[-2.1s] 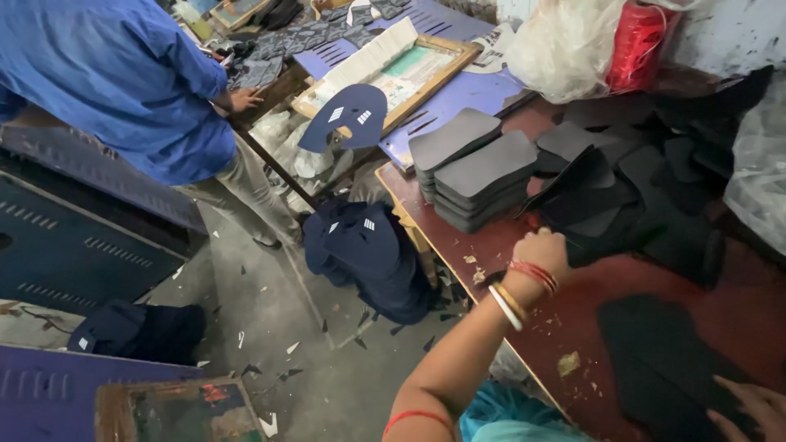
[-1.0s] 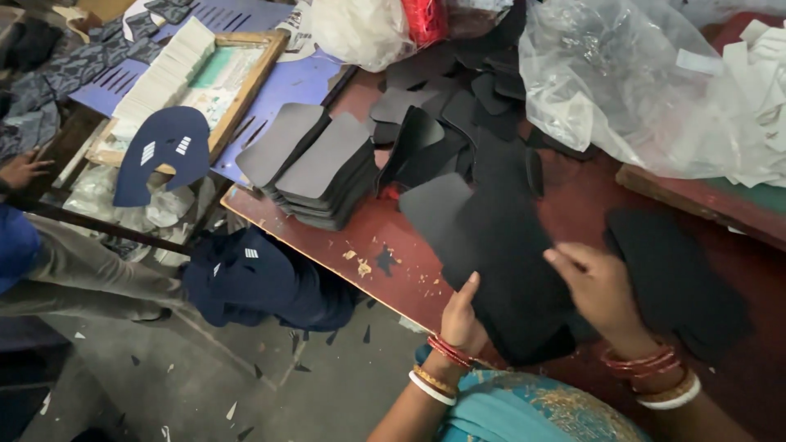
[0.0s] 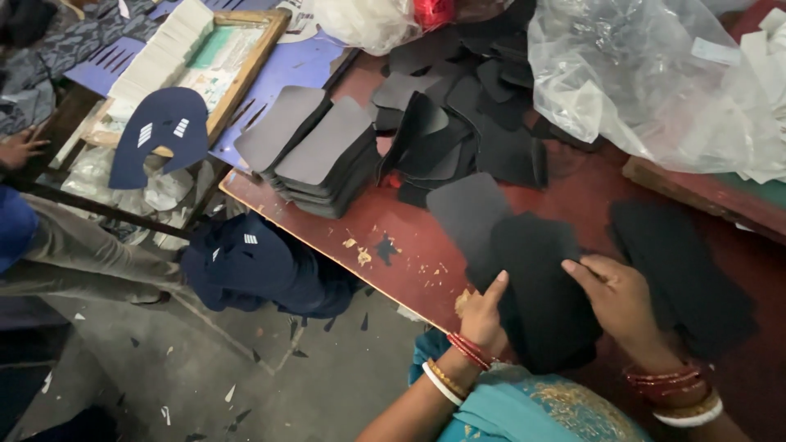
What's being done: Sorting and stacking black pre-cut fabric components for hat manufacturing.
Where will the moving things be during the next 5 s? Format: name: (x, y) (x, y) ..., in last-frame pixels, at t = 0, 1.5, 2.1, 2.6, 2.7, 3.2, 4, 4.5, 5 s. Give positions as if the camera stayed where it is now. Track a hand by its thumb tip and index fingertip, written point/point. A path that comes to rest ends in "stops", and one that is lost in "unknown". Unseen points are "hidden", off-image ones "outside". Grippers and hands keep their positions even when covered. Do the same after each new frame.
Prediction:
bunch of black fabric pieces: (506, 264) (479, 259) (550, 280) (495, 265) (491, 263) (488, 278) (494, 284) (496, 291) (432, 291)
black fabric piece: (540, 289) (561, 270) hidden hidden hidden hidden hidden hidden hidden
black fabric piece: hidden hidden hidden hidden (538, 253) (581, 235) (670, 257) hidden hidden
black fabric piece: hidden hidden hidden hidden hidden hidden (547, 279) (641, 227) (657, 234)
left hand: (501, 276)/(506, 257) (477, 269)/(480, 260) (532, 306)/(529, 300) (480, 262)/(459, 242) (483, 260)/(471, 245) (459, 264)/(469, 258) (489, 273)/(505, 265) (452, 264)/(475, 256) (389, 278)/(403, 268)
right hand: (567, 267)/(573, 272) (592, 257)/(608, 242) (600, 222)/(606, 227) (632, 243)/(628, 237) (602, 254)/(603, 246) (607, 250)/(616, 239) (590, 290)/(575, 284) (680, 237)/(676, 227) (696, 237)/(694, 224)

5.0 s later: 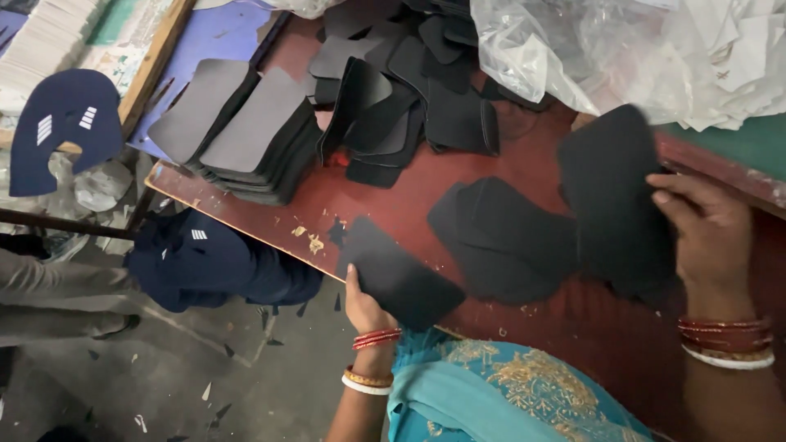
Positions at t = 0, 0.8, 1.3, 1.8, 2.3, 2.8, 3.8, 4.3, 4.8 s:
bunch of black fabric pieces: (399, 273) (455, 263) (434, 277) (444, 260) (492, 261) (468, 238) (505, 265) hidden hidden
black fabric piece: (617, 196) (638, 221) hidden hidden hidden hidden hidden hidden hidden
black fabric piece: hidden hidden (623, 220) (618, 217) (650, 226) stops
curled black fabric pieces: (356, 104) (356, 104) (356, 104) (356, 104) (356, 104) (356, 104) (379, 107) (462, 199) (500, 215)
left hand: (351, 266)/(365, 253) (416, 261)/(431, 259) (398, 260)/(406, 253) (430, 268)/(433, 245) (482, 274)/(482, 263) (446, 243)/(448, 224) (371, 120)/(341, 86) (449, 216)/(453, 207) (476, 236)/(486, 216)
right hand: (654, 196)/(652, 184) (500, 275)/(499, 250) (707, 209)/(710, 200) (644, 240)/(664, 225) (549, 275)/(543, 245) (530, 299)/(525, 290) (678, 225)/(715, 208) (529, 215)/(526, 202) (495, 233)/(472, 207)

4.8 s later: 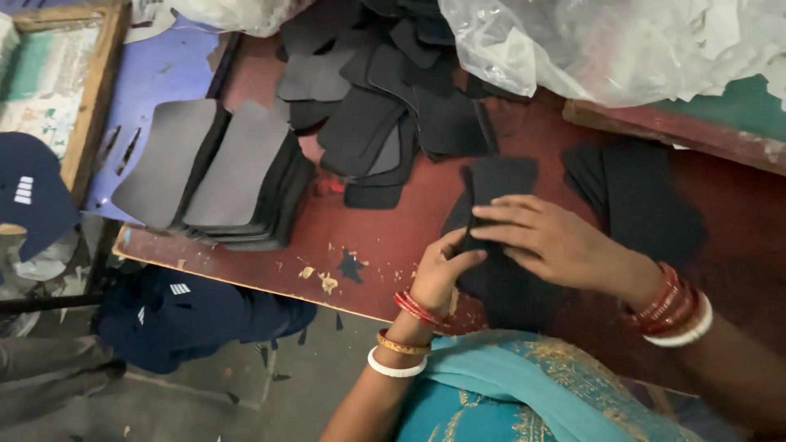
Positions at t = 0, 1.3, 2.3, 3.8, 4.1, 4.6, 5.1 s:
curled black fabric pieces: (506, 233) (521, 292) (511, 263) hidden hidden hidden hidden
few black fabric pieces: (360, 129) (360, 129) (360, 129) (482, 242) (507, 270) (479, 243) (520, 252)
left hand: (481, 255)/(487, 231) (508, 287)/(515, 242) (413, 204)/(394, 194) (461, 245)/(469, 235) (489, 258)/(473, 269) (460, 245)/(462, 240) (501, 248)/(496, 231)
right hand: (505, 253)/(478, 231) (518, 263)/(516, 247) (525, 268)/(535, 226) (511, 240)/(525, 190) (521, 281)/(494, 248) unknown

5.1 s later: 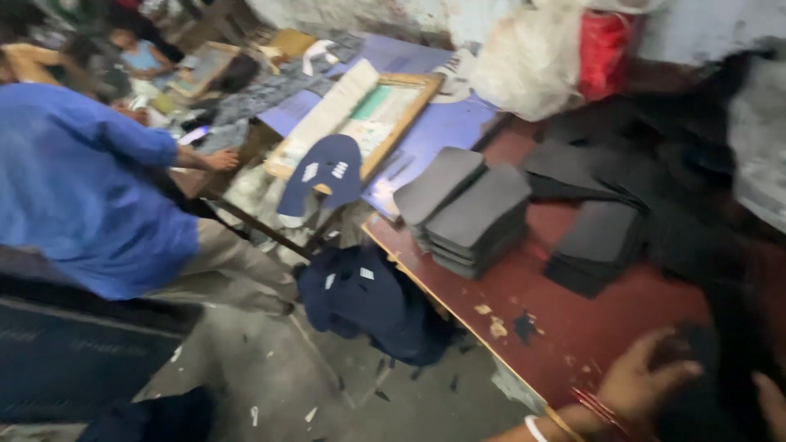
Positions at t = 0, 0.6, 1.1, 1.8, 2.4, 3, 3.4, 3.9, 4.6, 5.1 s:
few black fabric pieces: (718, 381) (688, 368) (679, 368) (678, 402) (678, 402) (678, 402) (678, 402) hidden hidden hidden
small stack of black fabric pieces: (596, 243) (596, 243) (596, 243) (584, 221) (568, 277) (557, 277) (572, 266) (591, 296) (634, 345) (606, 338)
left hand: (688, 369)/(686, 350) (636, 349)/(658, 348) (643, 356)/(657, 374) (595, 246)/(572, 207) (525, 283)/(540, 268) (511, 292)/(503, 261) (533, 274)/(517, 251) (586, 322)/(620, 303) (604, 370)/(638, 372) (606, 363)/(622, 369)

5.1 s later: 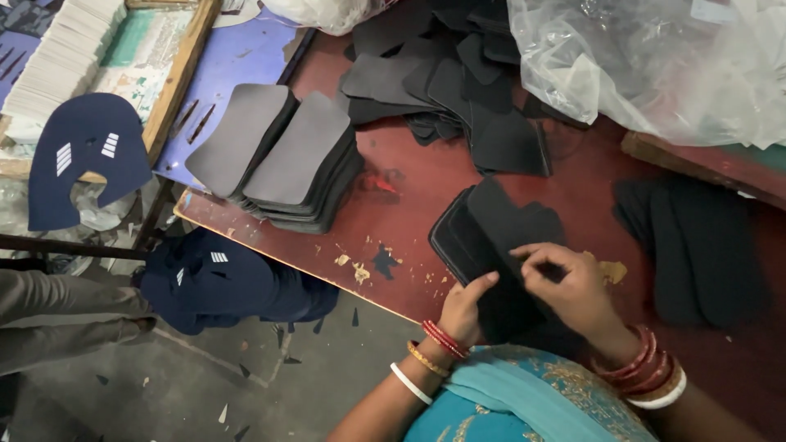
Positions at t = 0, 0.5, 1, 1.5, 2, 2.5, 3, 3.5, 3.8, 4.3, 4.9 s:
small stack of black fabric pieces: (479, 264) (489, 269) (517, 273) (510, 264) (524, 255) (523, 254) (477, 252) (509, 262) (525, 251) (506, 265) (476, 259)
black fabric piece: (510, 233) (554, 240) (574, 258) (574, 258) hidden hidden hidden hidden hidden hidden hidden
black fabric piece: hidden hidden hidden (664, 214) (716, 242) (716, 242) (716, 242) hidden hidden hidden hidden
black fabric piece: hidden hidden hidden hidden hidden hidden hidden (706, 217) (724, 239) (724, 239) hidden
black fabric piece: hidden hidden hidden hidden hidden hidden hidden hidden hidden (531, 248) (704, 219)
left hand: (487, 276)/(500, 275) (478, 292)/(485, 276) (493, 283)/(511, 280) (493, 274)/(513, 266) (511, 277)/(530, 270) (510, 283)/(530, 278) (475, 269)/(471, 244) (479, 265)/(500, 261) (494, 263)/(524, 265) (482, 263)/(506, 272) (455, 256)/(467, 263)
right hand: (527, 273)/(526, 268) (548, 279)/(553, 266) (640, 261)/(654, 246) (649, 253)/(663, 228) (522, 296)/(537, 265) (519, 292)/(526, 270) (586, 264)/(599, 259) (698, 249)/(704, 233) (521, 293)/(530, 256) (538, 279)/(541, 243) (655, 235)/(659, 231)

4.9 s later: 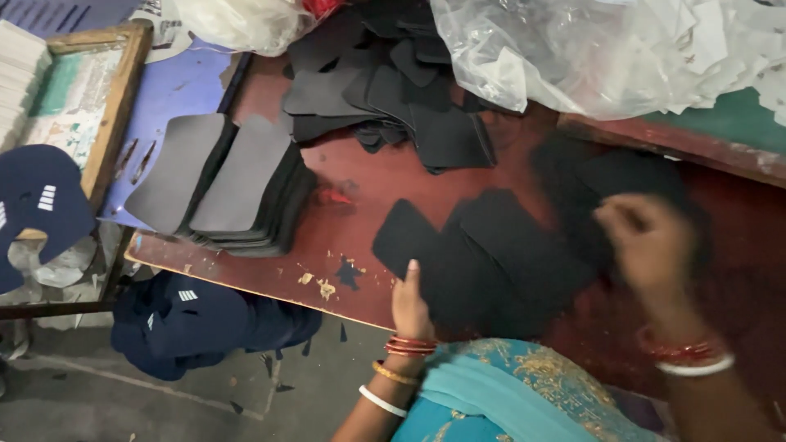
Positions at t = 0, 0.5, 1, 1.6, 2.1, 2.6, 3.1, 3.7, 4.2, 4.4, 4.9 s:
small stack of black fabric pieces: (432, 264) (510, 260) (486, 262) (517, 303) (517, 303) hidden hidden hidden hidden hidden hidden
black fabric piece: (639, 196) (679, 211) (679, 211) (679, 211) (679, 211) (679, 211) (679, 211) hidden hidden hidden hidden
pair of black fabric pieces: (454, 139) (454, 139) (454, 139) (449, 204) (452, 234) (488, 234) (478, 230) (483, 243) (497, 269) hidden hidden
black fabric piece: hidden hidden hidden hidden hidden (498, 221) (587, 194) (631, 208) (651, 208) stops
black fabric piece: hidden hidden hidden hidden hidden hidden hidden hidden (546, 215) (501, 265) (494, 267)
left hand: (417, 262)/(432, 267) (465, 274)/(458, 257) (454, 280)/(441, 258) (502, 270)/(490, 244) (458, 240)/(462, 225) (473, 258)/(480, 268) (459, 252)/(472, 268) (455, 252)/(462, 263) (444, 252)/(436, 234) (427, 223)/(420, 210) (441, 120)/(421, 134)
right hand: (597, 218)/(601, 213) (532, 257)/(538, 228) (499, 269)/(502, 230) (518, 195)/(511, 175) (498, 262)/(512, 202) (515, 238)/(540, 253) (614, 209)/(616, 209) (623, 213)/(645, 181) (553, 257)/(557, 229) (517, 300)/(508, 262) (501, 292)/(492, 274)

